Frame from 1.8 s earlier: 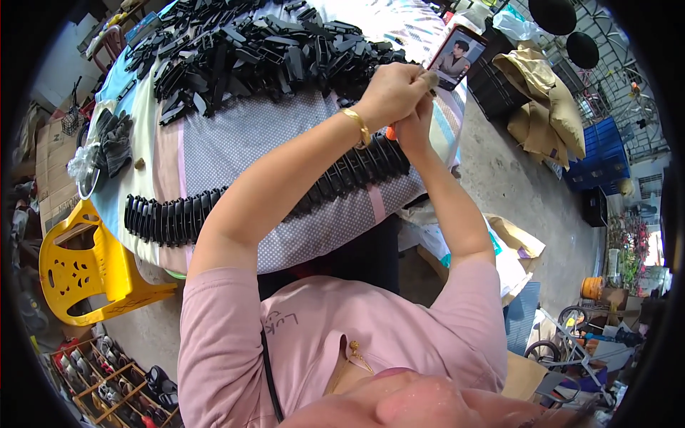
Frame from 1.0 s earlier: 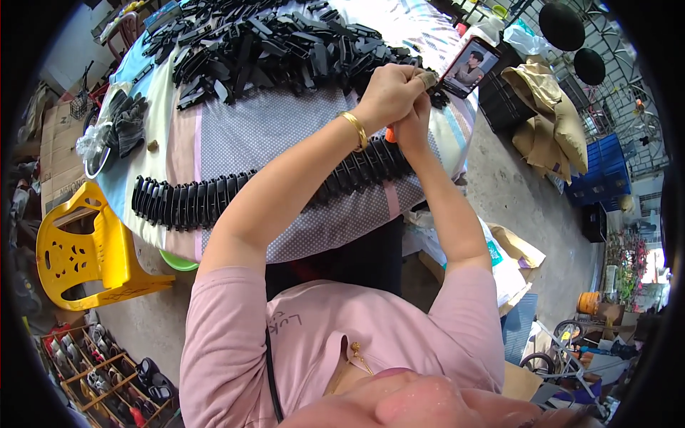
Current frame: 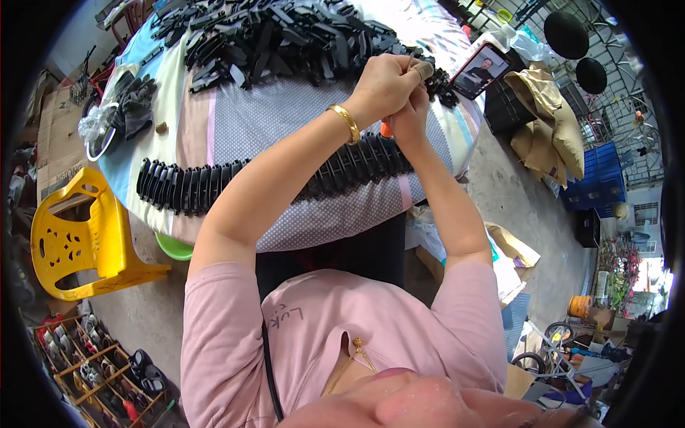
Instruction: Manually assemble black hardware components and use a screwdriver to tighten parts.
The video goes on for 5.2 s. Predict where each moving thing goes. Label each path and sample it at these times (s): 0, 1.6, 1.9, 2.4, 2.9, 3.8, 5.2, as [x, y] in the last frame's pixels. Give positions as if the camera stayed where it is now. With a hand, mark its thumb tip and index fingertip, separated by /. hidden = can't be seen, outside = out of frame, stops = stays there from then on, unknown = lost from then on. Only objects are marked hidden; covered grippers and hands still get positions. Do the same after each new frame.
orange-handled screwdriver: [399, 100] [369, 103] [353, 105] [342, 107] [330, 107] [319, 112] [270, 117]
left hand: [421, 70]/[422, 74] [397, 74]/[396, 80] [381, 74]/[381, 80] [366, 75]/[368, 80] [349, 75]/[354, 82] [338, 80]/[344, 83] [284, 80]/[293, 86]
right hand: [393, 77]/[382, 88] [360, 82]/[353, 89] [346, 84]/[340, 92] [335, 86]/[329, 99] [319, 89]/[313, 98] [304, 98]/[299, 99] [256, 106]/[253, 112]

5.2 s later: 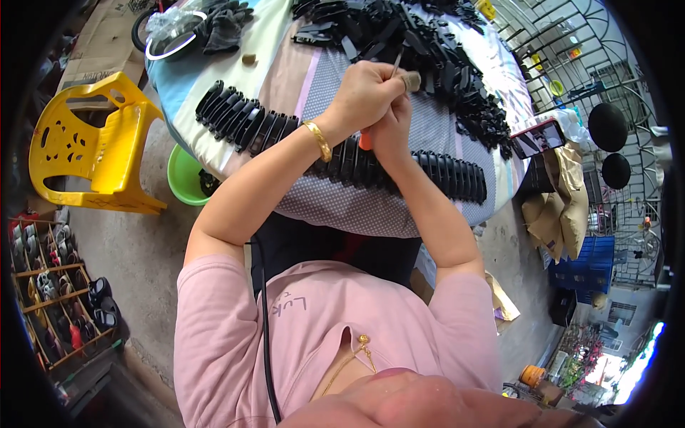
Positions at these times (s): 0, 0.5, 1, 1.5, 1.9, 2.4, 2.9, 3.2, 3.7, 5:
orange-handled screwdriver: [381, 104] [367, 97] [351, 91] [337, 87] [328, 85] [322, 80] [307, 77] [300, 81] [283, 81] [258, 59]
left hand: [410, 80]/[410, 88] [391, 76]/[394, 83] [373, 64]/[380, 72] [357, 63]/[368, 69] [347, 57]/[356, 66] [335, 54]/[345, 62] [326, 47]/[334, 56] [321, 50]/[330, 58] [296, 47]/[309, 52] [267, 32]/[282, 35]
right hand: [374, 88]/[366, 92] [362, 80]/[354, 87] [343, 78]/[336, 82] [331, 69]/[322, 83] [319, 67]/[310, 78] [313, 67]/[305, 77] [298, 63]/[290, 72] [292, 60]/[283, 69] [274, 62]/[268, 72] [245, 49]/[239, 62]

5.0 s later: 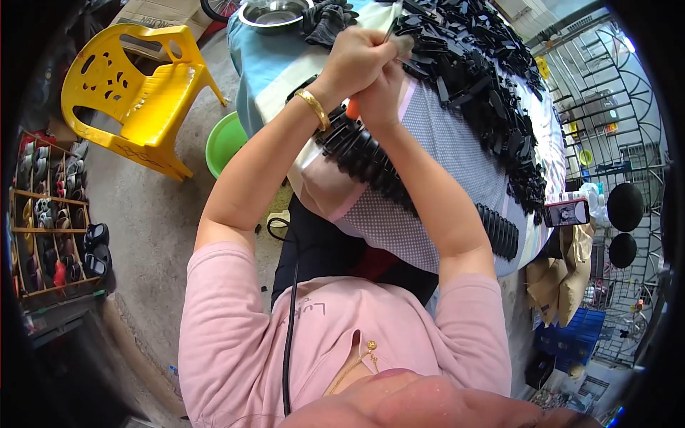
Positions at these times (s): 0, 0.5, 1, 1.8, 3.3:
orange-handled screwdriver: [371, 73] [358, 71] [358, 73] [339, 53] [377, 57]
left hand: [389, 50]/[399, 58] [381, 42]/[386, 53] [375, 47]/[385, 55] [357, 30]/[366, 38] [315, 32]/[325, 33]
right hand: [362, 57]/[351, 67] [352, 51]/[342, 65] [353, 52]/[340, 61] [337, 39]/[328, 51] [368, 66]/[374, 63]

